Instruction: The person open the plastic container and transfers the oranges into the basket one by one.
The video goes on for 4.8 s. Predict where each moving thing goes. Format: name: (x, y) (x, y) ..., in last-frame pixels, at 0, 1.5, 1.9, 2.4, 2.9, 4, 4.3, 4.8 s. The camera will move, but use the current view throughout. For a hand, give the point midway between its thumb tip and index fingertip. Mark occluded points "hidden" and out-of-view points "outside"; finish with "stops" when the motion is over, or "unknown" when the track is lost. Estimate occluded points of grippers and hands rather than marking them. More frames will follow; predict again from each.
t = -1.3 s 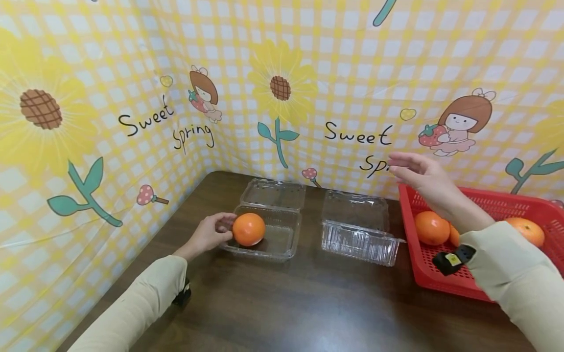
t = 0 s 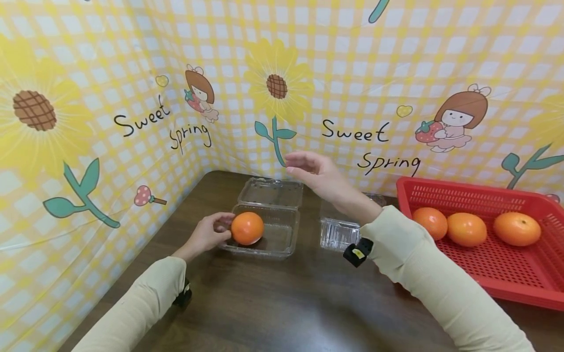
right hand: (277, 164) (245, 197) (243, 210) (241, 216) stops

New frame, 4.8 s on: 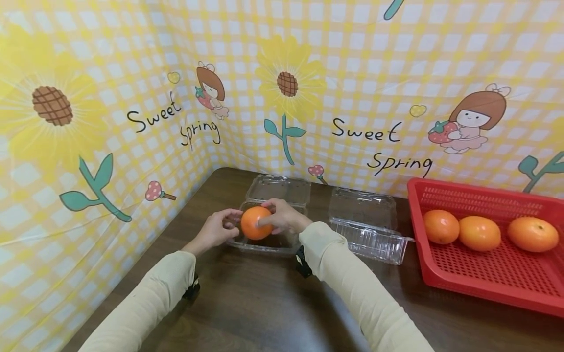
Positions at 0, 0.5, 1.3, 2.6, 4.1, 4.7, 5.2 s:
orange: (256, 223) (259, 217) (260, 205) (273, 198) (398, 173) (443, 183) (461, 193)
right hand: (249, 215) (253, 209) (255, 197) (268, 189) (395, 167) (440, 175) (454, 186)

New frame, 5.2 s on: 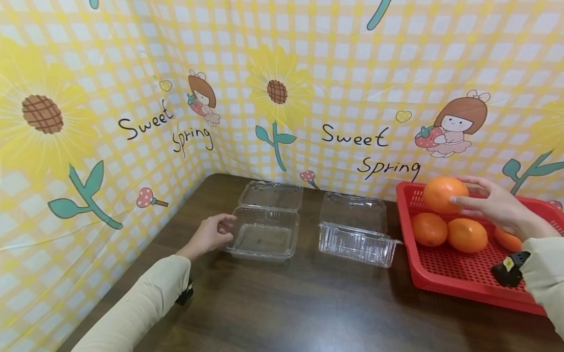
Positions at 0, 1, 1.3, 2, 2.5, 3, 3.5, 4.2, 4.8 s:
orange: (446, 196) (456, 212) (459, 216) (459, 221) (445, 224) (455, 259) stops
left hand: (224, 227) (224, 227) (225, 226) (226, 226) (226, 225) (226, 226) (227, 226) (231, 217) unknown
right hand: (440, 188) (451, 204) (453, 208) (450, 213) (444, 213) (444, 212) (445, 211) (413, 210) unknown

